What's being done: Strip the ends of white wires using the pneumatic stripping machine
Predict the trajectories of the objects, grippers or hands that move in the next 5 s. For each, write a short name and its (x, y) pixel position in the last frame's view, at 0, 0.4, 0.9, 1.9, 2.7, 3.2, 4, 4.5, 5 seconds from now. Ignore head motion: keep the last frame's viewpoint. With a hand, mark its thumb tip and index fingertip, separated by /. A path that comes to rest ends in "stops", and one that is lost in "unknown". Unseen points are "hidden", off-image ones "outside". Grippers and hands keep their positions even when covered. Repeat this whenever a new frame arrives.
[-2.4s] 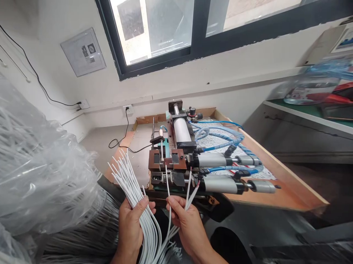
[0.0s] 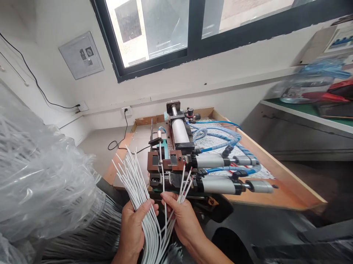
large bundle of white wires: (143, 205) (141, 207) (147, 212) (140, 211) (141, 202) (143, 209) (141, 216) (138, 219) (139, 220)
small bunch of white wires: (179, 203) (176, 203) (178, 208) (183, 211) (179, 199) (175, 200) (172, 205) (183, 225) (184, 221)
left hand: (151, 199)/(150, 199) (150, 202)/(149, 202) (156, 211)/(155, 208) (149, 205)/(146, 203) (150, 195)/(149, 192) (156, 208)/(153, 204) (152, 214)/(151, 212) (149, 216)/(148, 214) (152, 219)/(148, 217)
right hand: (163, 193)/(163, 198) (162, 193)/(159, 195) (164, 200)/(159, 202) (164, 204)/(163, 210) (164, 189)/(165, 200) (160, 192)/(157, 196) (159, 194)/(154, 199) (165, 215)/(163, 221) (164, 215)/(160, 215)

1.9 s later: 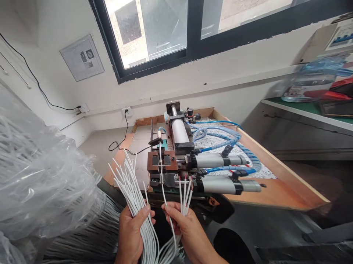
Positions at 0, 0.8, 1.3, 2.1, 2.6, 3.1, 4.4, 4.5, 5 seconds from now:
large bundle of white wires: (140, 210) (141, 202) (143, 209) (141, 216) (138, 218) (139, 220) (148, 222) (151, 223) (139, 218)
small bunch of white wires: (184, 210) (180, 199) (175, 200) (172, 205) (183, 224) (184, 221) (171, 207) (173, 205) (186, 223)
left hand: (149, 205)/(146, 203) (150, 195)/(149, 192) (157, 208)/(153, 204) (152, 213)/(151, 212) (150, 216)/(148, 214) (152, 218)/(149, 216) (161, 226)/(159, 224) (164, 231)/(162, 228) (148, 215)/(149, 213)
right hand: (165, 204)/(163, 210) (164, 189)/(165, 199) (160, 192)/(157, 196) (159, 193)/(154, 199) (165, 215)/(163, 220) (164, 215)/(161, 215) (159, 193)/(154, 199) (159, 196)/(155, 201) (165, 216)/(164, 224)

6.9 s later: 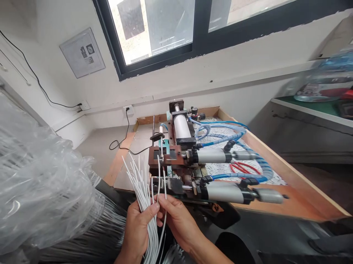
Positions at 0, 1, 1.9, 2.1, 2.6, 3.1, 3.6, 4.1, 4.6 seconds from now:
large bundle of white wires: (146, 205) (141, 208) (140, 204) (138, 203) (143, 205) (141, 212) (141, 214) (138, 217) (140, 221)
small bunch of white wires: (165, 199) (177, 220) (173, 217) (178, 214) (176, 204) (179, 213) (173, 208) (185, 230) (179, 225)
left hand: (159, 204)/(159, 203) (152, 199)/(152, 203) (152, 196)/(151, 196) (148, 196)/(149, 197) (154, 203)/(150, 198) (150, 207)/(150, 206) (153, 208)/(151, 206) (147, 212)/(146, 212) (152, 218)/(149, 216)
right hand: (160, 194)/(154, 202) (159, 210)/(157, 218) (156, 215)/(154, 217) (163, 202)/(160, 203) (162, 194)/(159, 196) (161, 202)/(157, 205) (160, 196)/(155, 202) (164, 218)/(164, 226) (162, 214)/(157, 212)

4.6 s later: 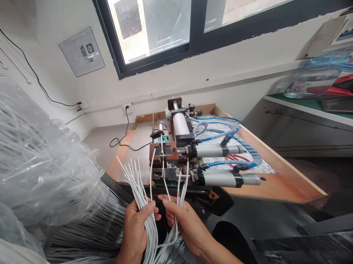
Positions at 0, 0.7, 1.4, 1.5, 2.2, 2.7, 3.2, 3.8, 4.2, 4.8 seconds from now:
large bundle of white wires: (143, 205) (143, 208) (139, 204) (140, 204) (148, 190) (146, 194) (146, 203) (133, 204) (134, 205) (134, 201)
small bunch of white wires: (179, 206) (187, 215) (170, 223) (177, 217) hidden hidden hidden hidden hidden hidden
pair of white wires: hidden hidden hidden hidden (167, 189) (165, 186) (168, 192) (171, 199) (169, 198) hidden
left hand: (155, 202)/(151, 201) (154, 205)/(151, 202) (149, 198)/(146, 198) (151, 197)/(148, 199) (157, 185)/(155, 186) (156, 191)/(155, 189) (158, 201)/(155, 202) (141, 198)/(141, 200) (142, 197)/(141, 202) (140, 189)/(141, 191)
right hand: (163, 197)/(159, 197) (169, 206)/(168, 214) (169, 228)/(172, 233) (173, 234)/(171, 224) (168, 183)/(163, 189) (163, 183)/(160, 189) (165, 184)/(162, 195) (168, 195)/(161, 206) (168, 191)/(161, 206) (182, 227)/(180, 227)

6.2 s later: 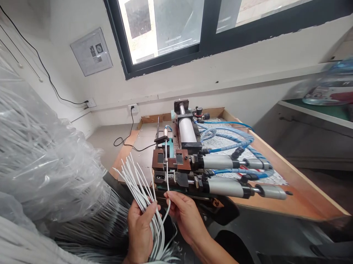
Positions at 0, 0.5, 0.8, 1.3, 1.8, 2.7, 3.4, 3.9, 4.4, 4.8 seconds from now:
large bundle of white wires: (147, 205) (146, 203) (145, 200) (147, 204) (147, 206) (143, 207) (141, 214) (144, 219) (145, 215) (143, 212)
small bunch of white wires: (168, 197) (173, 202) (176, 199) (174, 200) (182, 202) (178, 199) (184, 225) (176, 211) (186, 216) (177, 211)
left hand: (154, 202)/(151, 200) (156, 202)/(154, 198) (154, 197)/(150, 193) (160, 203)/(154, 198) (158, 204)/(155, 203) (154, 204)/(152, 203) (148, 209)/(150, 211) (156, 217)/(155, 219) (153, 212)/(154, 210) (152, 207)/(152, 205)
right hand: (168, 192)/(164, 196) (162, 194)/(160, 197) (168, 185)/(167, 189) (165, 183)/(160, 186) (167, 191)/(162, 196) (165, 186)/(161, 191) (167, 214)/(166, 226) (163, 203)/(158, 204) (169, 203)/(167, 211) (160, 207)/(156, 208)

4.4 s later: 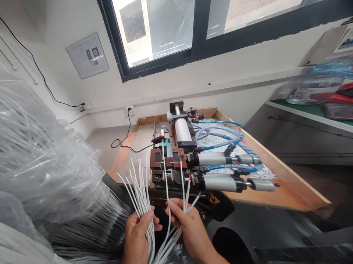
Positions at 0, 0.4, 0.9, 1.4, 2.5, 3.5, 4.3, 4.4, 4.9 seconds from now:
large bundle of white wires: (145, 213) (143, 210) (145, 198) (148, 198) (150, 205) (149, 199) (148, 196) (147, 194) (148, 202)
small bunch of white wires: (185, 211) (176, 207) (181, 198) (179, 194) (173, 209) (179, 201) (180, 200) (181, 198) (177, 192)
left hand: (153, 210)/(153, 208) (151, 205)/(151, 204) (153, 192)/(153, 193) (156, 191)/(155, 194) (156, 198)/(157, 197) (155, 192)/(157, 190) (154, 188)/(157, 191) (152, 187)/(155, 189) (158, 196)/(158, 193)
right hand: (168, 200)/(166, 208) (160, 204)/(155, 206) (167, 189)/(165, 192) (166, 184)/(164, 189) (158, 207)/(157, 210) (164, 194)/(162, 201) (165, 195)/(162, 199) (168, 191)/(165, 197) (164, 185)/(162, 193)

